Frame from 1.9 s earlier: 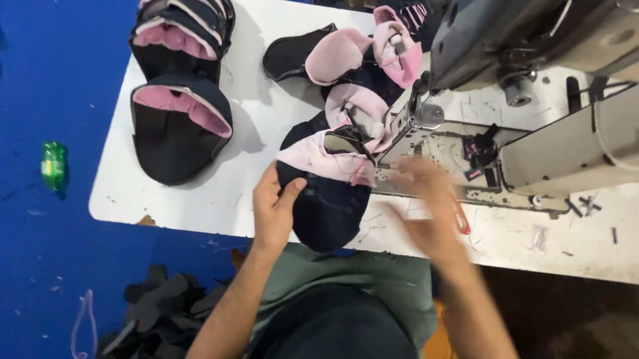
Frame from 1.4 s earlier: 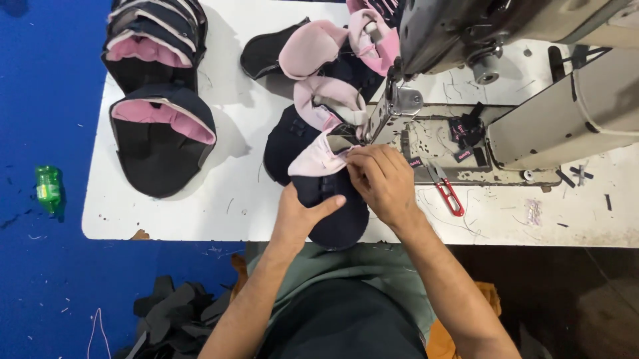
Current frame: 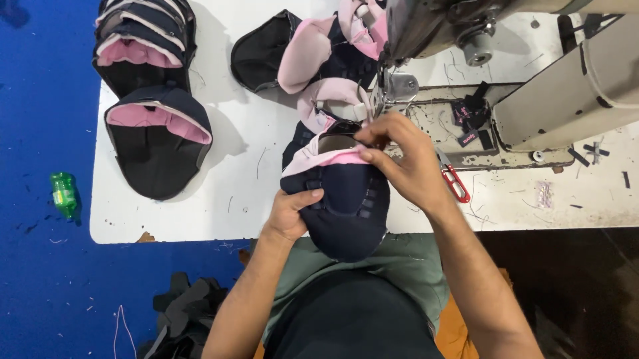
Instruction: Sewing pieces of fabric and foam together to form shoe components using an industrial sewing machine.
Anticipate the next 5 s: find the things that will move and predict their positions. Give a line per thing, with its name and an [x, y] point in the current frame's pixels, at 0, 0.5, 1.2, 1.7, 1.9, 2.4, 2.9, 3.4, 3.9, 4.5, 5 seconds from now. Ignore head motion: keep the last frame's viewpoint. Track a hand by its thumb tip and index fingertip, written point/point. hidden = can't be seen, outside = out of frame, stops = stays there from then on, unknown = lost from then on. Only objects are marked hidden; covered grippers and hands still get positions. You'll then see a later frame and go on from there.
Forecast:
navy shoe upper with pink lining: [337, 194] [338, 194] [339, 195] [335, 194] [336, 191] [337, 191] [331, 195] [323, 181] [316, 175] [314, 167] [329, 128]
left hand: [320, 193]/[325, 167] [306, 190]/[317, 165] [301, 180]/[328, 161] [299, 168]/[333, 150] [302, 165]/[338, 149] [302, 168]/[338, 150] [301, 188]/[310, 168] [315, 173]/[316, 160] [327, 157]/[318, 146] [341, 165]/[328, 141] [346, 110]/[337, 82]
right hand: [358, 154]/[361, 141] [356, 147]/[362, 141] [352, 135]/[358, 131] [346, 139]/[353, 131] [348, 143]/[355, 135] [352, 143]/[358, 135] [365, 178]/[375, 162] [360, 165]/[373, 157] [352, 178]/[348, 171] [363, 172]/[364, 158] [365, 144]/[367, 156]

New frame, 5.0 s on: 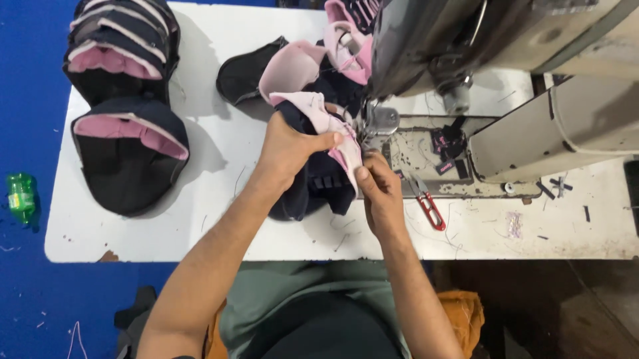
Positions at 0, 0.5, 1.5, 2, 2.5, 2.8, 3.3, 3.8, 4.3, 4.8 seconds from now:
navy shoe upper with pink lining: [321, 155] [331, 137] [337, 131] [339, 122] [337, 127] [333, 127] [333, 122] [330, 125] [335, 133] [331, 137]
left hand: [340, 139]/[332, 112] [357, 113]/[353, 89] [358, 110]/[356, 90] [363, 136]/[323, 78] [364, 132]/[330, 78] [360, 130]/[332, 79] [357, 121]/[334, 78] [356, 122]/[336, 76] [359, 131]/[338, 85] [352, 126]/[339, 95]
right hand: [356, 172]/[357, 183] [371, 152]/[360, 162] [365, 149]/[359, 155] [361, 151]/[362, 152] [383, 127]/[391, 115] [381, 124]/[385, 122] [419, 126]/[428, 118] [566, 138]/outside [408, 163]/[407, 145] [353, 168]/[352, 169]

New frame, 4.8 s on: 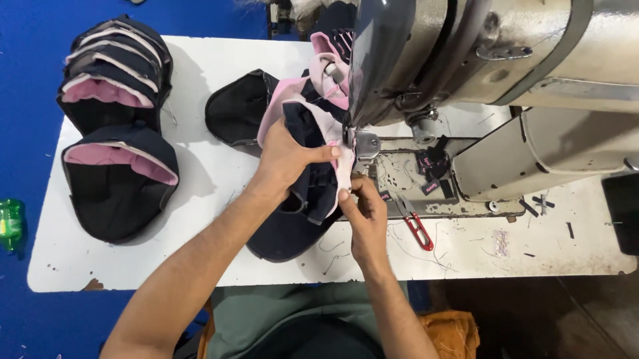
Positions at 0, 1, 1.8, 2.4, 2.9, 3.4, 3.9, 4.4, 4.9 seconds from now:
navy shoe upper with pink lining: [318, 165] [293, 159] stops
navy shoe upper with pink lining: [283, 235] [283, 235] [230, 257] [244, 255] [183, 266] outside [65, 339] [95, 327] [125, 312]
navy shoe upper with pink lining: [250, 108] [250, 108] [250, 108] [250, 108] [205, 193] [114, 320] [128, 320] [146, 318] [228, 320]
navy shoe upper with pink lining: [329, 78] [329, 78] [329, 78] [329, 78] [294, 185] [223, 203] [209, 214] [205, 217] [213, 216]
red thread snips: [415, 225] [415, 225] [325, 245] [307, 248] [317, 248] [318, 233] [306, 226] [294, 219] [281, 211]
left hand: [338, 154]/[325, 125] [275, 199]/[251, 177] [235, 270]/[208, 246] [244, 277]/[220, 253] [182, 291]/[159, 267] outside/[4, 338] outside outside/[34, 353] [248, 277]/[239, 266]
right hand: [340, 193]/[340, 194] [366, 212]/[374, 191] [339, 238]/[332, 243] [320, 221]/[317, 236] [327, 227]/[323, 240] [328, 227]/[325, 233] [284, 193]/[294, 183] [277, 181]/[276, 165] [282, 200]/[292, 196]

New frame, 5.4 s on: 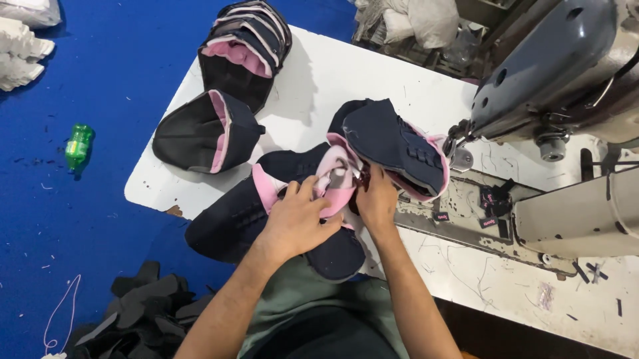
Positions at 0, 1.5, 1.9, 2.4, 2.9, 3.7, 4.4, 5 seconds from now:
navy shoe upper with pink lining: [315, 177] [311, 186] [311, 185] [310, 191] [299, 200] [297, 201] [298, 201] [291, 203]
navy shoe upper with pink stripes: [344, 117] [344, 117] [344, 117] [344, 117] [344, 117] [344, 117] [377, 94] [477, 87]
red thread snips: [364, 177] [396, 213] [387, 206] [377, 199] [374, 191] [355, 196] [361, 196] [365, 197]
left hand: [338, 222]/[327, 208] [307, 206]/[301, 196] [307, 208]/[300, 198] [320, 232]/[315, 194] [308, 239]/[311, 214] [307, 236]/[311, 213] [309, 249]/[309, 235] [316, 256]/[310, 248]
right hand: [362, 179]/[366, 159] [390, 212]/[395, 207] [375, 189]/[382, 180] [362, 195]/[360, 202] [363, 186]/[362, 189] [351, 204]/[360, 199] [357, 167]/[355, 169] [357, 201]/[351, 202]

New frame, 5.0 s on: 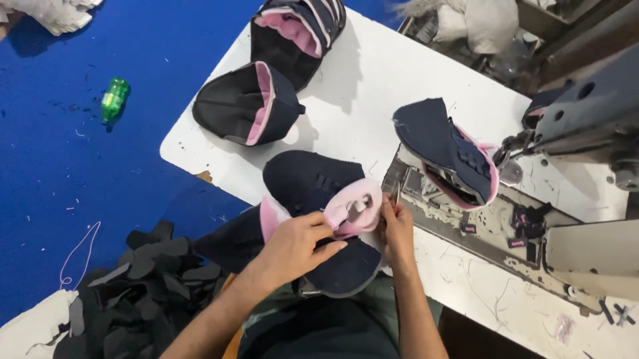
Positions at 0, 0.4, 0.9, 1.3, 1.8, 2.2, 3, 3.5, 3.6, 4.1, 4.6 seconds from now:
navy shoe upper with pink lining: [446, 153] [446, 153] [446, 153] [446, 153] [446, 153] [446, 153] [446, 153] [478, 153] [476, 147] [458, 161] [455, 159]
navy shoe upper with pink lining: [243, 237] [243, 237] [240, 285] [197, 284] hidden hidden hidden hidden hidden hidden hidden
navy shoe upper with pink lining: [341, 267] [343, 280] [314, 257] [309, 248] hidden hidden hidden hidden hidden hidden hidden
navy shoe upper with pink lining: [324, 191] [317, 207] [318, 165] [329, 185] hidden hidden hidden hidden hidden hidden hidden
red thread snips: [396, 196] [378, 222] [420, 207] [413, 210] [418, 209] [429, 239] [497, 248] [558, 259] stops
left hand: [340, 249]/[335, 240] [343, 283]/[332, 197] [315, 246]/[316, 154] [312, 212]/[317, 172] outside [338, 181]/[341, 186] [369, 224]/[367, 215] [530, 203]/[500, 162] [541, 195]/[498, 157] [488, 169]/[464, 176] [494, 166]/[474, 169]
right hand: [385, 199]/[378, 199] [360, 226]/[362, 225] [405, 205]/[395, 207] [402, 200]/[397, 201] [405, 204]/[399, 205] [420, 230]/[414, 226] [482, 255]/[490, 242] [466, 210]/[470, 192] [461, 207]/[467, 195] [479, 198]/[478, 190] [481, 197]/[480, 185]

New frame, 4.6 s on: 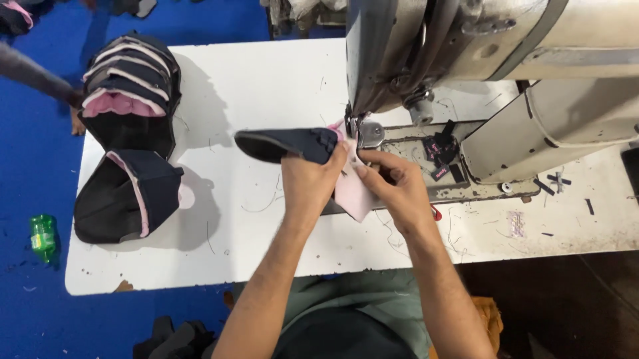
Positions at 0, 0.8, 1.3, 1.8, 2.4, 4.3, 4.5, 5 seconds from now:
navy shoe upper with pink lining: [312, 155] [324, 177] [320, 159] [317, 150] [315, 151] [255, 208] [253, 207] [251, 214]
red thread snips: [435, 212] [435, 212] [435, 212] [435, 212] [435, 212] [435, 212] [408, 217] [324, 235]
left hand: [344, 144]/[334, 153] [353, 161]/[357, 169] [346, 143]/[350, 150] [346, 141]/[345, 147] [345, 150]/[342, 160] [285, 214]/[278, 208] [294, 218]/[290, 215] [298, 226]/[291, 218]
right hand: [360, 171]/[358, 157] [381, 173]/[378, 163] [375, 162]/[381, 158] [362, 164]/[376, 160] [366, 167]/[373, 172] [622, 172]/outside [430, 206]/[437, 195] [347, 212]/[339, 221]

